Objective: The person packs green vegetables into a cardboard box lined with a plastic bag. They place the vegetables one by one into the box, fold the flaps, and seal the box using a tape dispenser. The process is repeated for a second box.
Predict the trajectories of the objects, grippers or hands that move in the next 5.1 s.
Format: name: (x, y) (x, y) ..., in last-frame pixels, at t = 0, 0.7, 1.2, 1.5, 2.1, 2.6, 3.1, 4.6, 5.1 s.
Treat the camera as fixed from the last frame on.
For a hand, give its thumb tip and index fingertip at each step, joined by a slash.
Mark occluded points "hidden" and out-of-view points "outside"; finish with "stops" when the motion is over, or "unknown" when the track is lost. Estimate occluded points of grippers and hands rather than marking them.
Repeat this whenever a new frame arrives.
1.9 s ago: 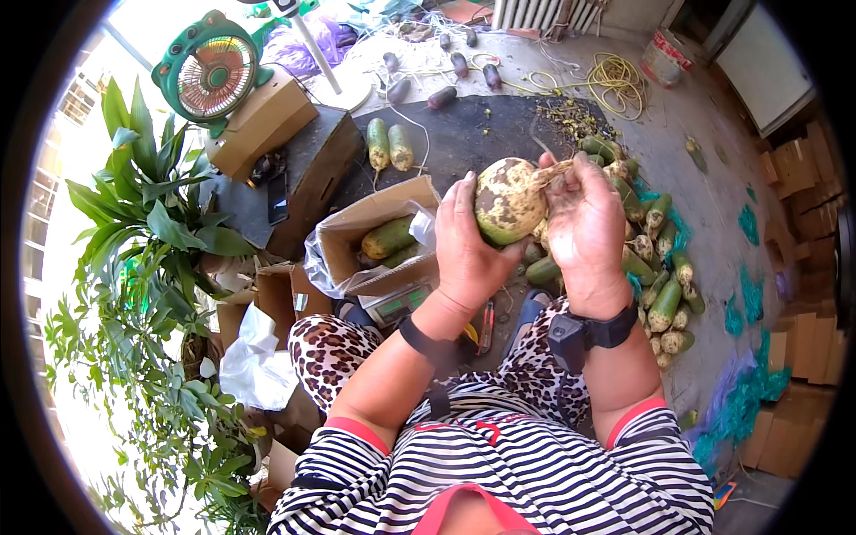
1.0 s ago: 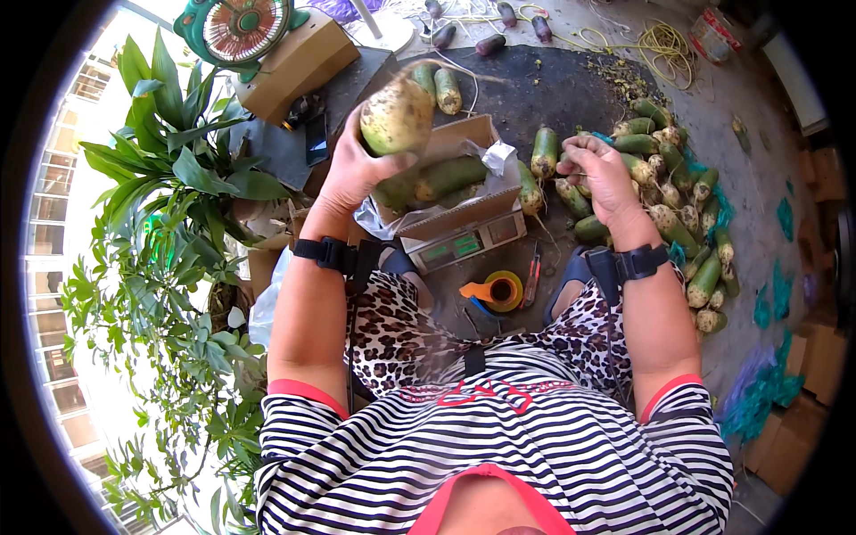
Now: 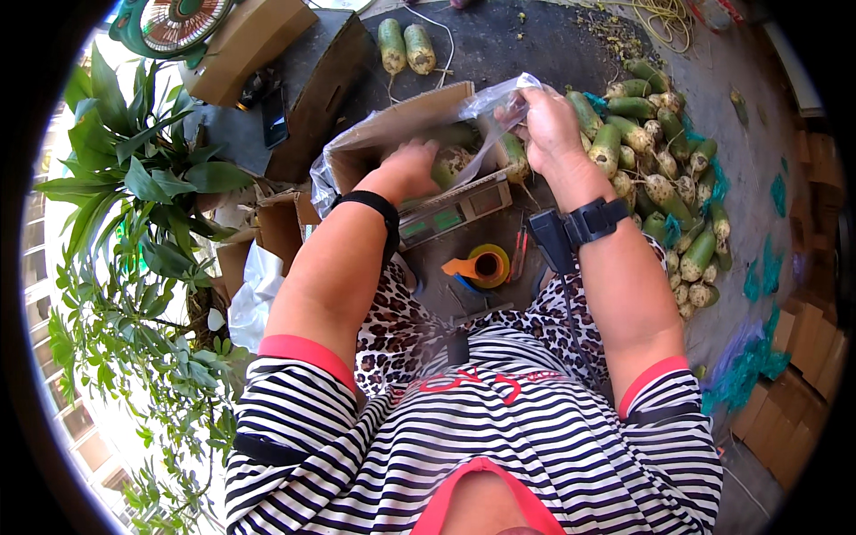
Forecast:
large green radish: (448, 166) (419, 167) (419, 167) (419, 167) (419, 167) (419, 167) (419, 167) hidden hidden
clear plastic liner bag: (441, 140) (426, 167) (426, 167) (426, 167) (397, 154) (389, 159) (361, 168) (382, 162) (370, 175)
left hand: (433, 190)/(433, 149) (303, 116)/(305, 108) (271, 129)/(274, 133) (320, 147)/(314, 170) (309, 134)/(319, 141) (379, 133)/(383, 127) (343, 154)/(357, 144) (327, 130)/(336, 139) (355, 94)/(383, 115)
right hand: (523, 84)/(511, 90) (594, 81)/(591, 82) (609, 117)/(618, 127) (556, 109)/(565, 98) (500, 71)/(495, 71) (379, 98)/(366, 108) (336, 121)/(332, 151) (433, 112)/(427, 116) (370, 140)/(362, 143)

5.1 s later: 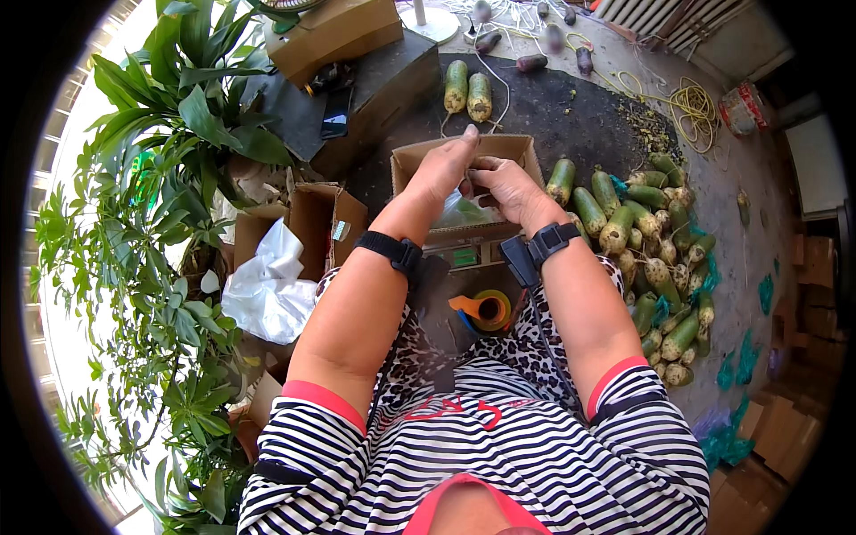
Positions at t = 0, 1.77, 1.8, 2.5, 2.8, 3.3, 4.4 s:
brown cardboard shipping box: (465, 187) (473, 190) (472, 188) (475, 198) (482, 198) (476, 191) (475, 187)
small red packet: hidden hidden hidden (368, 234) (348, 232) (404, 187) (470, 214)
left hand: (472, 129)/(485, 156) (331, 257)/(336, 256) (334, 258)/(339, 254) (367, 236)/(364, 233) (349, 237)/(345, 236) (405, 200)/(398, 181) (477, 218)/(458, 216)
right hand: (466, 173)/(457, 174) (497, 199)/(497, 181) (496, 208)/(497, 190) (498, 224)/(495, 221) (495, 223)/(494, 219) (534, 172)/(536, 154) (511, 226)/(528, 211)

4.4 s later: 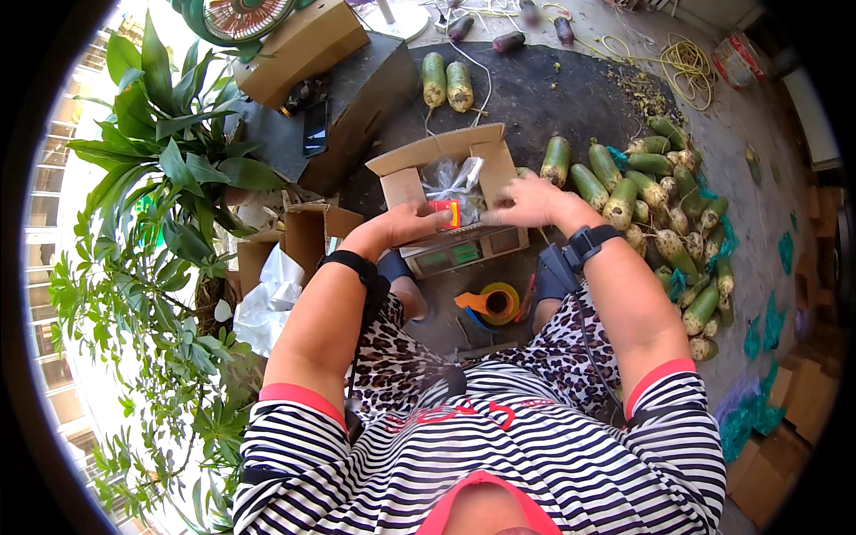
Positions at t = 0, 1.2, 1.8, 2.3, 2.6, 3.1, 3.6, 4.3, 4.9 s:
brown cardboard shipping box: (448, 185) (453, 183) (453, 181) (440, 189) (462, 183) (473, 179) (466, 182) stops
blue and orange tape dispenser: (491, 305) (491, 305) (491, 305) (491, 305) (491, 305) (491, 305) (491, 305) (495, 294) (503, 141)
left hand: (452, 219)/(435, 217) (483, 171)/(461, 181) (455, 179)/(450, 173) (415, 139)/(399, 122) (436, 173)/(423, 174) (467, 196)/(442, 176) (475, 201)/(443, 176) (477, 200)/(445, 177) (478, 206)/(433, 186)
right hand: (488, 222)/(507, 201) (493, 197)/(521, 182) (493, 198)/(521, 180) (475, 190)/(511, 173) (482, 165)/(527, 137) (480, 145)/(503, 127) (476, 156)/(506, 129) (490, 325)/(499, 313) (528, 138)/(536, 132)

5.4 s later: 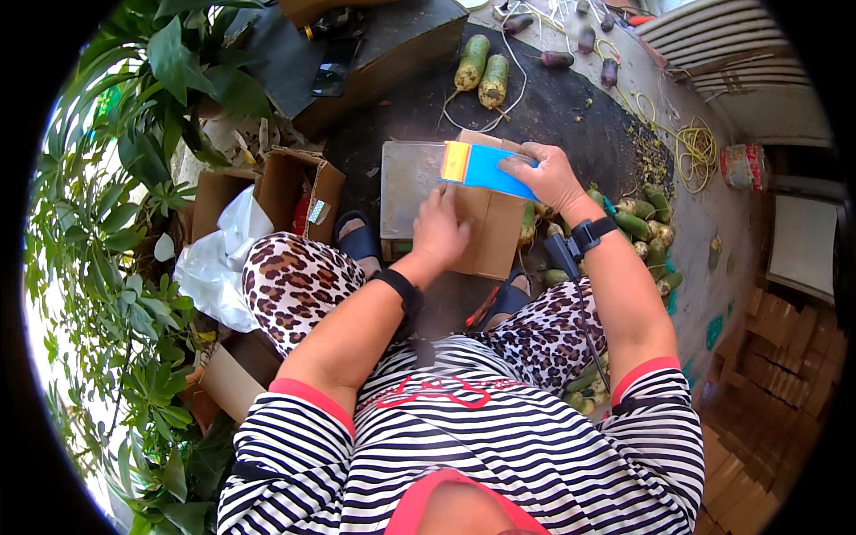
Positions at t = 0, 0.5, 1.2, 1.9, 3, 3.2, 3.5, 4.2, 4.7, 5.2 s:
brown cardboard shipping box: (484, 211) (488, 222) (488, 222) (488, 222) (491, 218) (493, 214) (501, 217) (490, 209) (490, 198) (485, 189)
blue and orange tape dispenser: (488, 169) (489, 187) (493, 187) (495, 177) (509, 166) (526, 171) (549, 173) (597, 190) (614, 217) (578, 212)
left hand: (468, 220)/(448, 186) (453, 141)/(475, 166) (482, 163)/(485, 163) (447, 153)/(447, 155) (458, 179)/(453, 180) (503, 250)/(508, 228) (512, 264)/(505, 224) (493, 260)/(485, 219) (482, 249)/(478, 208) (472, 236)/(469, 197)
right hand: (504, 166)/(509, 152) (533, 177)/(542, 173) (542, 181)/(550, 179) (541, 177)/(560, 180) (535, 175)/(555, 176) (534, 173)/(552, 169) (535, 173)/(552, 170) (581, 202)/(594, 201) (536, 225)/(535, 224) (506, 234)/(499, 228)

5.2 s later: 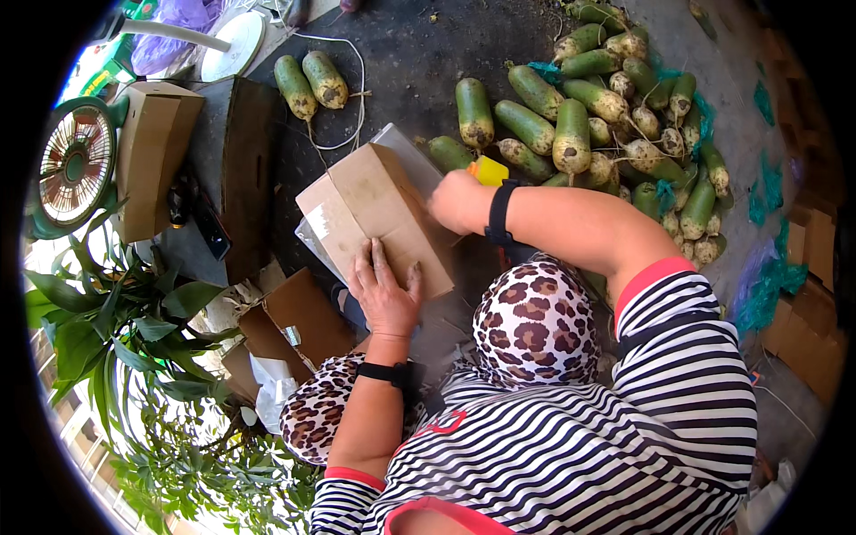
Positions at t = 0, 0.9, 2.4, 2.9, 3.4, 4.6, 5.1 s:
brown cardboard shipping box: (377, 225) hidden (374, 207) (369, 208) (369, 208) (369, 208) (360, 214)
blue and orange tape dispenser: (484, 174) (470, 163) (537, 177) (464, 246) (474, 266) (448, 209) (433, 212)
right hand: (453, 214)/(445, 208) (417, 184)/(421, 187) (534, 173)/(544, 149) (483, 247)/(467, 205) (488, 262)/(474, 236) (457, 204)/(449, 184) (444, 205)/(438, 186)

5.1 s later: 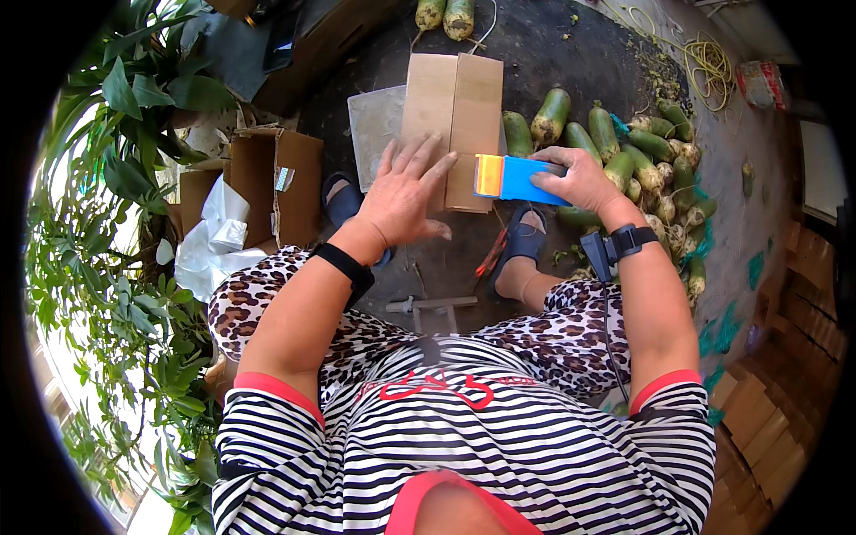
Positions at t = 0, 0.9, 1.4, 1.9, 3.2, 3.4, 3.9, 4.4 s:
blue and orange tape dispenser: (519, 179) (574, 196) (548, 190) (529, 214) (548, 215) (547, 224) (525, 218) (455, 125)
left hand: (447, 227)/(457, 154) (453, 215)/(454, 147) (450, 215)/(455, 143) (460, 216)/(454, 144) (400, 161)/(410, 167) (454, 178)/(496, 205) (463, 193)/(473, 194) (338, 126)/(341, 135)
right hand: (539, 179)/(535, 162) (590, 197)/(597, 185) (545, 191)/(549, 188) (488, 201)/(490, 164) (561, 216)/(560, 193) (579, 236)/(570, 201) (550, 223)/(544, 191) (461, 118)/(469, 94)

